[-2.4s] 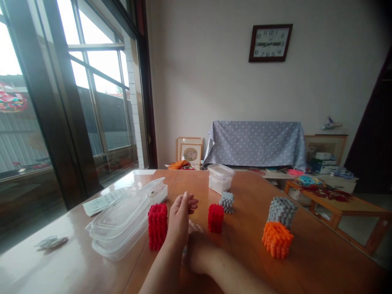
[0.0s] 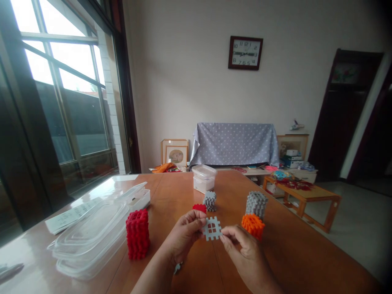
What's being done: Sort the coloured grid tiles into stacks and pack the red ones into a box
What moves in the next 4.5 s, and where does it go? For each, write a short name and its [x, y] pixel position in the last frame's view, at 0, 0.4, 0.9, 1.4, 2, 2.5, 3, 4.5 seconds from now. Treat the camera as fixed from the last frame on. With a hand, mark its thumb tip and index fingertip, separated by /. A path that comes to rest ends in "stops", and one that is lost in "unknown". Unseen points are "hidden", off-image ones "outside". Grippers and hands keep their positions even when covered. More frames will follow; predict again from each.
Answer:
grey window grid tile: [212, 229] [255, 195] stops
solid grey tile: [178, 267] [178, 267] [178, 267] [178, 267] [175, 259] [193, 220] [193, 217] [210, 195]
left hand: [205, 220]/[205, 220] [196, 210]/[196, 210] [192, 208]/[192, 208] [183, 204]/[182, 206] [180, 203]/[179, 207] [190, 209]/[190, 215] [191, 210]/[189, 216] unknown
right hand: [223, 237]/[221, 237] [266, 203]/[265, 201] [270, 196]/[268, 195] [232, 222]/[228, 225] [175, 263]/[177, 262] [199, 213]/[193, 216] [192, 225]/[192, 208] [209, 206]/[207, 207]

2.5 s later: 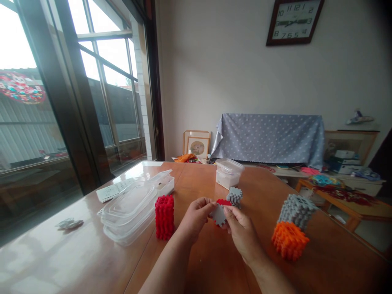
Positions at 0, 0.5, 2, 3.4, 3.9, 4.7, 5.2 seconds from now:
solid grey tile: [219, 215] [218, 212] [236, 191] stops
right hand: [226, 209]/[218, 210] [218, 219]/[217, 201] [236, 203]/[232, 203] unknown

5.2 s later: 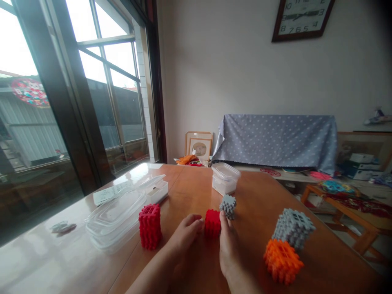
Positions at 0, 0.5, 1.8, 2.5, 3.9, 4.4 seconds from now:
short stack of red tiles: [212, 224] [213, 225] [212, 223] [213, 224] [202, 211] [200, 208]
left hand: [206, 219]/[204, 219] [209, 245]/[206, 218] [205, 241]/[207, 216] [207, 238]/[206, 216] [197, 222]/[195, 206] [198, 216]/[191, 205]

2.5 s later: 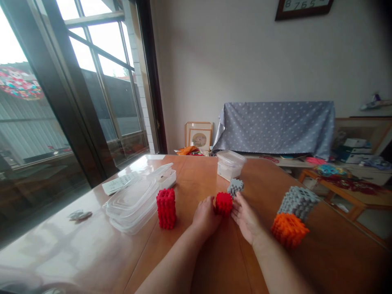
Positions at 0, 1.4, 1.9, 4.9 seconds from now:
short stack of red tiles: [224, 204] [212, 194] [210, 191] [206, 184]
left hand: [218, 217]/[215, 198] [207, 205]/[203, 190] [208, 199]/[200, 189] unknown
right hand: [237, 193]/[231, 196] [219, 188]/[216, 190] [217, 186]/[213, 188] [175, 184]/[168, 175]

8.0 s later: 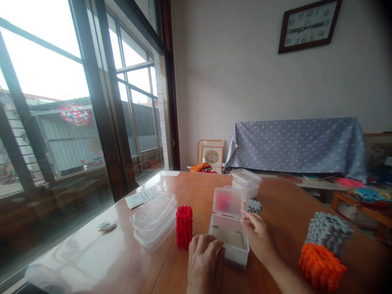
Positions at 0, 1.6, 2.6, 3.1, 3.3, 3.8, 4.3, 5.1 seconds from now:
tall stack of red tiles: [184, 227] [184, 229] [187, 228] [186, 228] [187, 229] [186, 228] [188, 230] [198, 228]
left hand: [219, 250]/[223, 245] [180, 257]/[184, 232] [179, 256]/[182, 232] [180, 255]/[179, 231] [180, 255]/[180, 230] [179, 253]/[178, 228] [181, 255]/[183, 230] [190, 251]/[197, 232]
right hand: [244, 220]/[240, 212] [238, 224]/[248, 236] [240, 220]/[249, 234] [240, 223]/[242, 231] [239, 224]/[239, 228] [238, 224]/[237, 226] [237, 225]/[234, 224] [235, 224]/[232, 224]

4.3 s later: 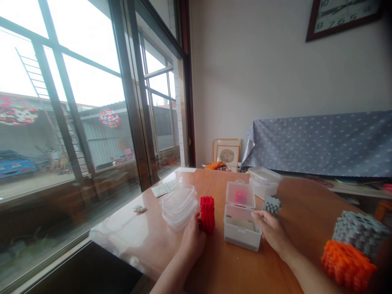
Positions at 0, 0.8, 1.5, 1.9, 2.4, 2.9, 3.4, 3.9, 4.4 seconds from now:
tall stack of red tiles: [208, 215] [216, 215] [218, 211] stops
red window grid tile: hidden hidden [217, 198] [217, 198] [218, 197] [245, 209] [251, 219] [251, 223] [251, 223]
left hand: [202, 235]/[203, 215] [210, 233]/[216, 218] [203, 215]/[205, 201] [214, 204]/[219, 189] [218, 205]/[223, 191] [247, 216]/[250, 207] [256, 229]/[251, 220] [249, 218]/[251, 222] [249, 215]/[251, 217]
right hand: [254, 214]/[252, 215] [253, 212]/[249, 214] [259, 210]/[256, 217] [261, 209]/[261, 220] [262, 207]/[264, 219] [265, 205]/[265, 218] [268, 203]/[264, 213] [270, 202]/[265, 213] [270, 202]/[262, 210]

